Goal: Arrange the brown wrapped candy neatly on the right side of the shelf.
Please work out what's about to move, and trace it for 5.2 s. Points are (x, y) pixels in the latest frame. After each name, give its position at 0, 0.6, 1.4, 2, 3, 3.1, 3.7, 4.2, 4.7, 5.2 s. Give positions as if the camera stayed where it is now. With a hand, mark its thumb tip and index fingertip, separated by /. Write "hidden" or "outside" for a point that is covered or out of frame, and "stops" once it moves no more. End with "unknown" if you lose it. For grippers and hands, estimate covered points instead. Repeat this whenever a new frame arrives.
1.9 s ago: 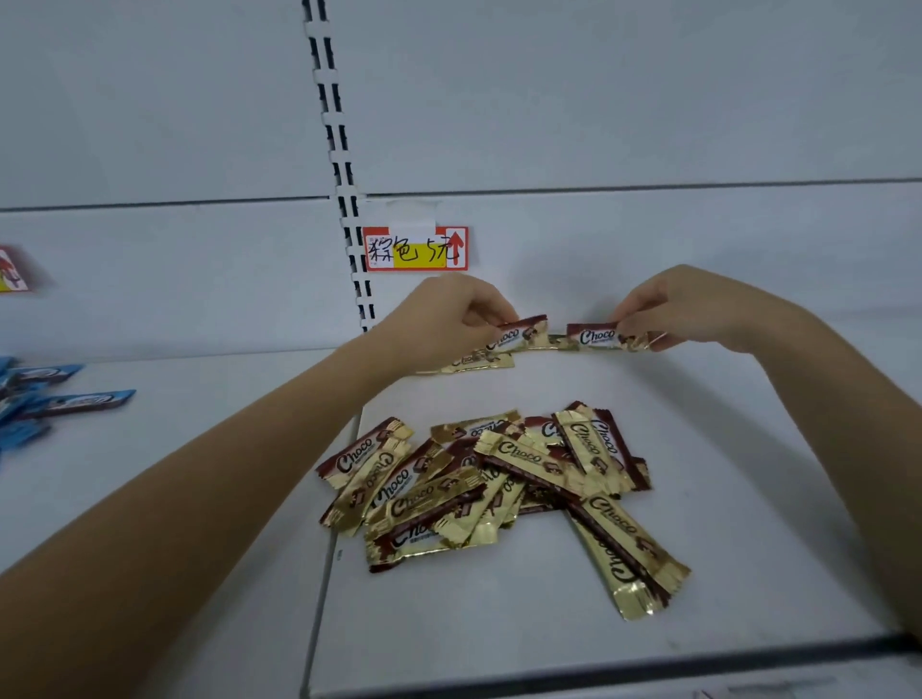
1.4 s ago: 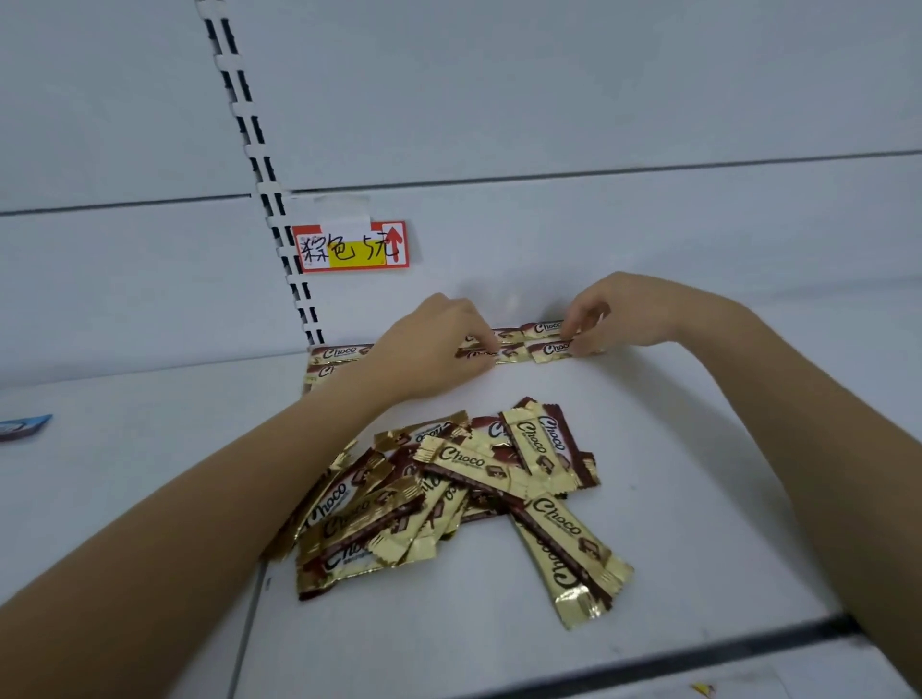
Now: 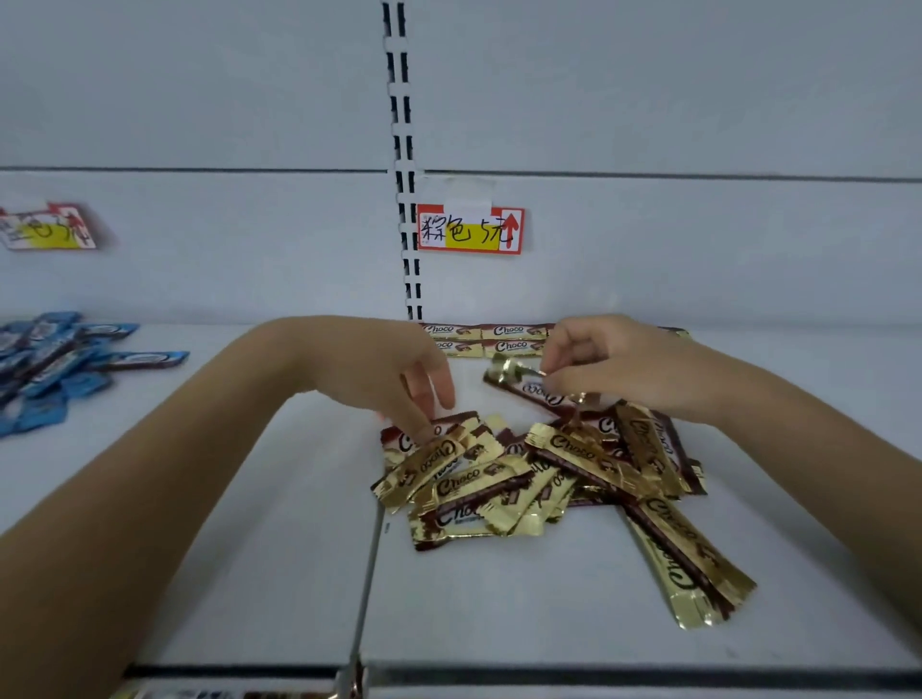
brown and gold Choco candy: (428, 431) (451, 382) (458, 367) (447, 364) stops
brown and gold Choco candy: (536, 386) (528, 387) (517, 366) stops
brown and gold Choco candy: (425, 464) (425, 464) (425, 464) (434, 416) (566, 334) (598, 342) (609, 368) (618, 365) hidden hidden
brown and gold Choco candy: (582, 460) (582, 460) (582, 460) (581, 396) (673, 313) (695, 341) (682, 371) (689, 368) hidden hidden
brown and gold Choco candy: hidden hidden hidden (560, 471) (560, 471) (560, 471) (560, 471) (560, 471) (556, 474) (588, 418)
left hand: (443, 441)/(458, 415) (457, 378)/(462, 368) (470, 394)/(459, 382) (455, 403)/(466, 402) (552, 314)/(551, 306) (587, 327)/(589, 324) (600, 356)/(604, 351) (599, 353)/(598, 355) (525, 446)/(526, 441) (496, 414)/(494, 415)
right hand: (536, 382)/(533, 371) (525, 378)/(511, 371) (528, 378)/(520, 375) (577, 414)/(578, 414) (676, 309)/(660, 309) (695, 332)/(681, 335) (661, 370)/(662, 363) (651, 371)/(646, 364) (561, 436)/(554, 434) (585, 389)/(562, 368)

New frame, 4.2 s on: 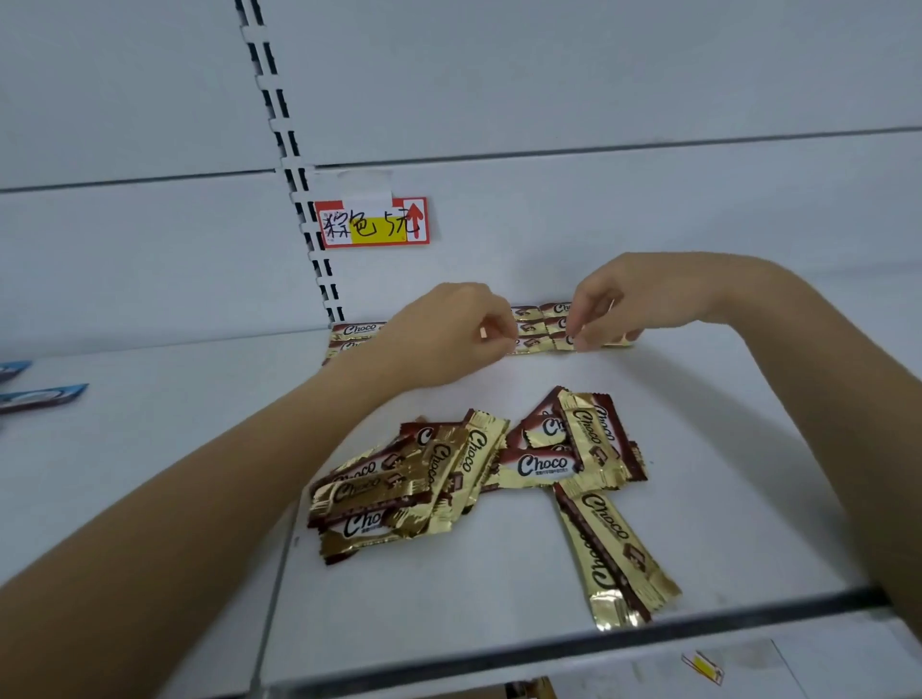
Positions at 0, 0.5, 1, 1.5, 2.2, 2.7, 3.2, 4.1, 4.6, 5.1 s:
brown and gold Choco candy: hidden (414, 435) (402, 419) (352, 359) (347, 396) (343, 385) (346, 383) hidden hidden hidden
brown and gold Choco candy: (475, 458) (472, 461) (502, 401) (482, 351) (447, 387) (446, 374) stops
brown and gold Choco candy: hidden hidden hidden hidden hidden hidden hidden (543, 425) (567, 419) (581, 361)
left hand: (515, 335)/(517, 336) (434, 438)/(440, 432) (407, 409)/(405, 410) (341, 349)/(351, 340) (358, 385)/(370, 358) (352, 380)/(369, 364) (356, 376)/(375, 357) (411, 410)/(423, 399) (469, 454)/(472, 424) (477, 469)/(474, 424)
right hand: (566, 346)/(562, 340) (472, 423)/(469, 422) (496, 372)/(471, 354) (482, 347)/(448, 329) (430, 386)/(419, 376) (428, 375)/(415, 361) (435, 376)/(428, 366) (485, 383)/(470, 378) (550, 432)/(550, 411) (564, 362)/(545, 351)

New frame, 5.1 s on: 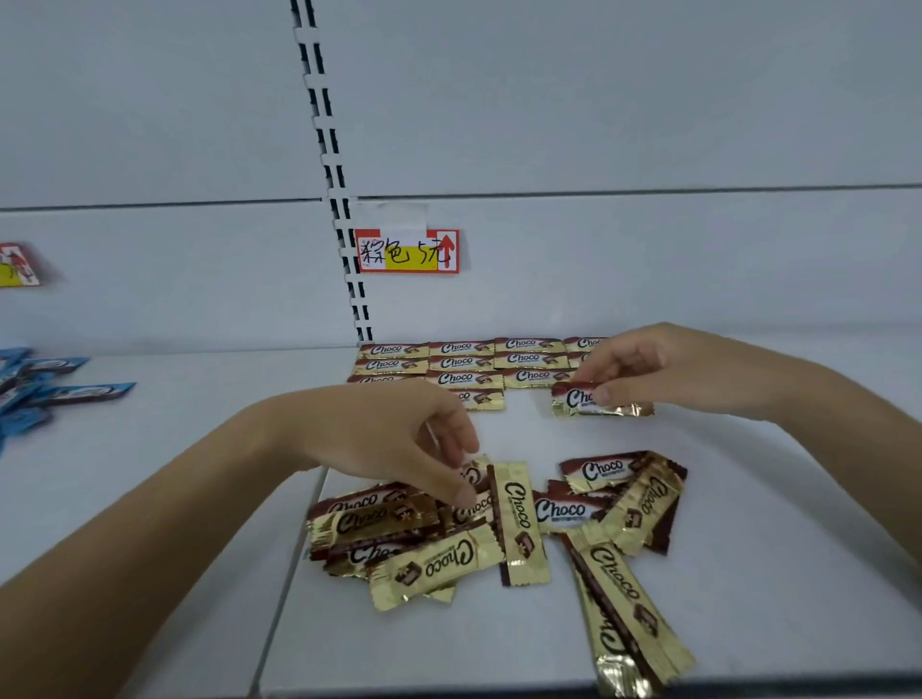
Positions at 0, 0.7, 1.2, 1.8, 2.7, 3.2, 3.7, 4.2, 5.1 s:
brown and gold Choco candy: (465, 476) (522, 339) (550, 402) stops
brown and gold Choco candy: (599, 399) (635, 381) (624, 394) hidden hidden hidden hidden (622, 398) (622, 398)
brown and gold Choco candy: hidden hidden hidden hidden (533, 511) (415, 403) (385, 431) (377, 424) (367, 425)
brown and gold Choco candy: (605, 468) (605, 468) (605, 468) (601, 471) (593, 415) (557, 395) (466, 431) (460, 423) (465, 422)
brown and gold Choco candy: (360, 504) (360, 504) (360, 504) (360, 504) (360, 504) (360, 504) (360, 504) (360, 504) (369, 486)
brown and gold Choco candy: (520, 523) (520, 523) (520, 523) (520, 523) (520, 523) (520, 523) (520, 523) (520, 523) (521, 476)
left hand: (486, 500)/(487, 453) (533, 346)/(545, 291) (568, 399)/(566, 395) (554, 475)/(570, 456) (581, 513)/(557, 500) (419, 404)/(417, 392) (389, 437)/(394, 429) (392, 425)/(408, 418) (380, 491)/(386, 466)
right hand: (583, 399)/(564, 386) (620, 375)/(613, 372) (621, 403)/(611, 394) (601, 473)/(589, 455) (576, 416)/(563, 402) (546, 391)/(542, 383) (444, 426)/(437, 419) (440, 429)/(424, 421) (476, 478)/(483, 443)

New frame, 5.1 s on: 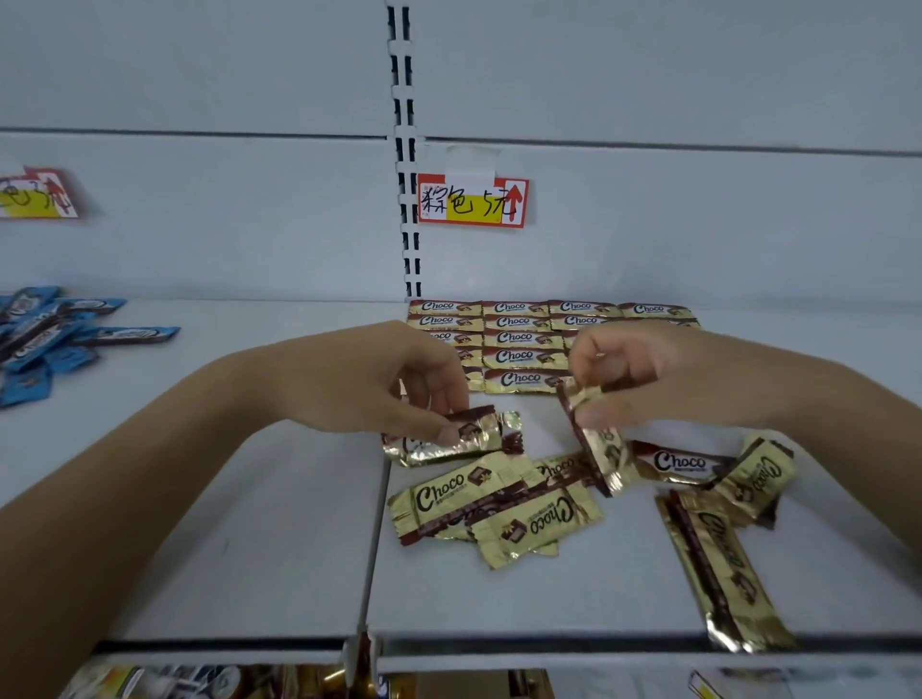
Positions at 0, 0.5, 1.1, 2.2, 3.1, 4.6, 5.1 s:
brown and gold Choco candy: (452, 437) (506, 359) (639, 365) (625, 384) (620, 380) (627, 383) (627, 383)
brown and gold Choco candy: (596, 435) (656, 346) (749, 348) (728, 374) (697, 385) (719, 385) (719, 385)
brown and gold Choco candy: hidden hidden hidden hidden hidden (436, 376) (446, 407)
brown and gold Choco candy: (684, 464) (684, 464) (684, 464) (684, 464) (684, 464) (606, 342) (534, 413)
left hand: (468, 441)/(470, 418) (532, 355)/(528, 343) (679, 353)/(656, 345) (640, 379)/(638, 380) (670, 400)/(668, 393) (446, 376)/(453, 373) (460, 403)/(468, 389)
right hand: (571, 431)/(570, 399) (648, 352)/(630, 349) (743, 348)/(771, 347) (722, 380)/(718, 369) (752, 406)/(719, 392) (599, 349)/(593, 334) (525, 406)/(525, 400)

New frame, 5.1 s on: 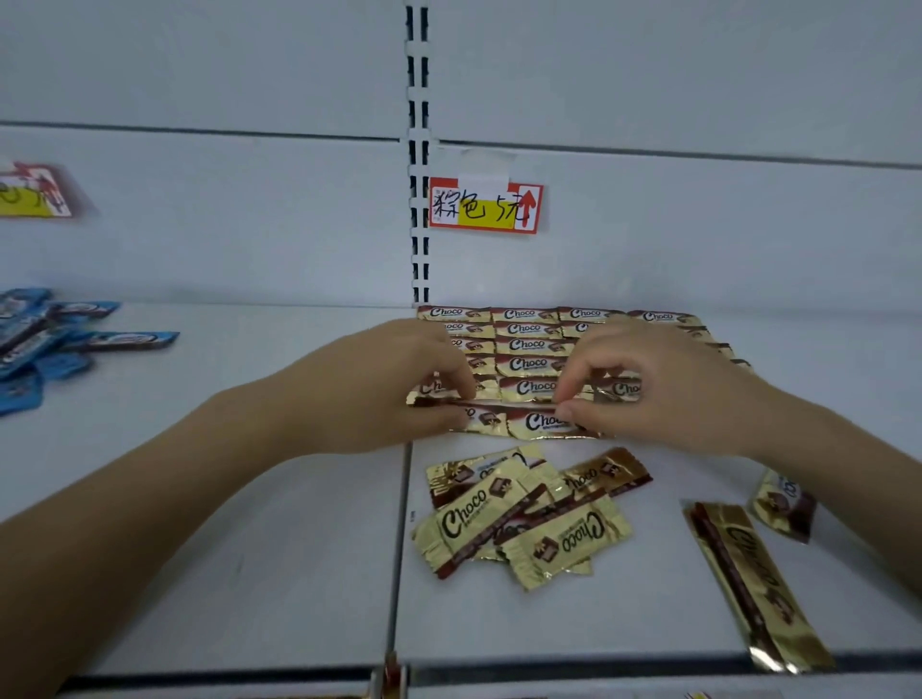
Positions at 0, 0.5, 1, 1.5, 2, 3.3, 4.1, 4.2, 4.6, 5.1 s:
brown and gold Choco candy: (480, 468) (480, 468) (493, 464) (534, 388) (690, 321) (704, 374) (665, 419) stops
brown and gold Choco candy: (599, 476) (599, 476) (591, 475) (677, 379) (785, 339) (760, 401) (757, 421) (758, 420) (805, 436) hidden
brown and gold Choco candy: (785, 503) (785, 503) (785, 503) (785, 503) (785, 503) (785, 503) (785, 503) (785, 503) (785, 503) (746, 404)
left hand: (480, 414)/(485, 398) (471, 421)/(485, 407) (495, 482)/(528, 434) (527, 389)/(525, 385) (684, 338)/(676, 328) (708, 366)/(723, 352) (693, 415)/(690, 409) (692, 417)/(685, 413) (702, 326)/(705, 325) (613, 449)/(571, 414)
right hand: (550, 417)/(548, 410) (536, 432)/(528, 418) (583, 504)/(527, 451) (642, 394)/(684, 377) (778, 345)/(774, 343) (770, 397)/(763, 371) (752, 417)/(733, 411) (750, 415)/(732, 409) (803, 475)/(763, 444) (742, 404)/(766, 375)

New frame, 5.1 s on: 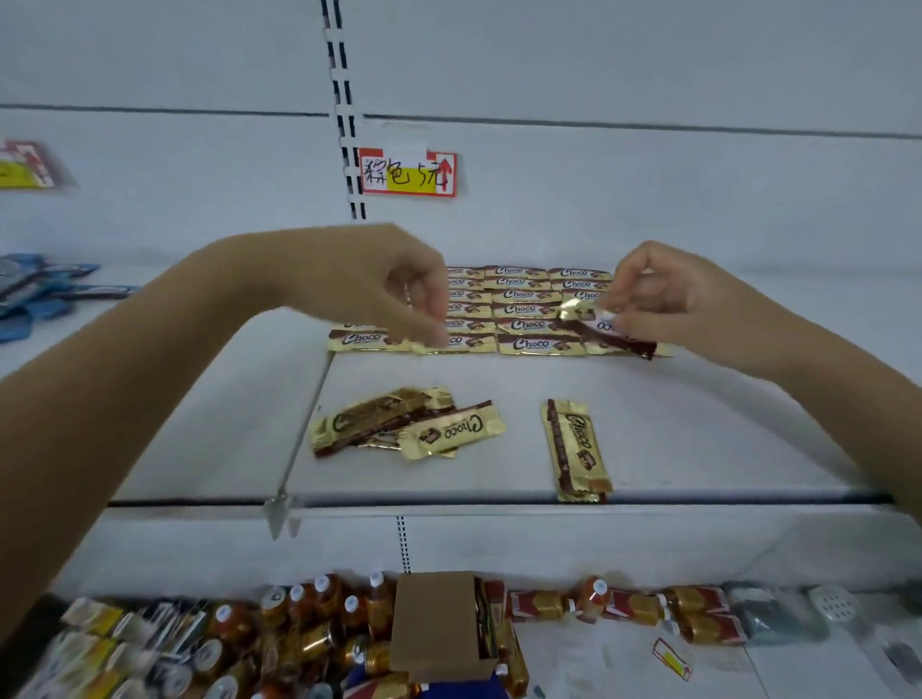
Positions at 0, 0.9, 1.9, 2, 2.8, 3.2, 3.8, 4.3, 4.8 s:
brown and gold Choco candy: (375, 418) (375, 332) (364, 359) (364, 359) (364, 360) (364, 360) hidden hidden hidden
brown and gold Choco candy: (605, 327) (473, 318) (460, 365) (460, 364) (460, 364) (460, 364) hidden hidden hidden
brown and gold Choco candy: hidden (388, 404) (388, 404) (388, 404) (387, 286) (489, 292) (567, 358) (568, 367) (559, 367)
brown and gold Choco candy: (451, 431) (451, 431) (451, 431) (451, 431) (508, 344) (610, 306) (660, 371) (669, 376) (666, 376)
left hand: (459, 343)/(444, 327) (373, 323)/(385, 324) (384, 374)/(393, 361) (382, 390)/(404, 377) (380, 286)/(368, 293) (497, 321)/(495, 307) (573, 366)/(582, 359) (567, 371)/(577, 374) (561, 371)/(571, 370)
right hand: (600, 326)/(609, 297) (456, 314)/(453, 301) (419, 377)/(400, 363) (414, 412)/(404, 387) (478, 328)/(455, 294) (602, 296)/(567, 285) (662, 388)/(634, 352) (655, 386)/(633, 351) (658, 355)/(683, 342)

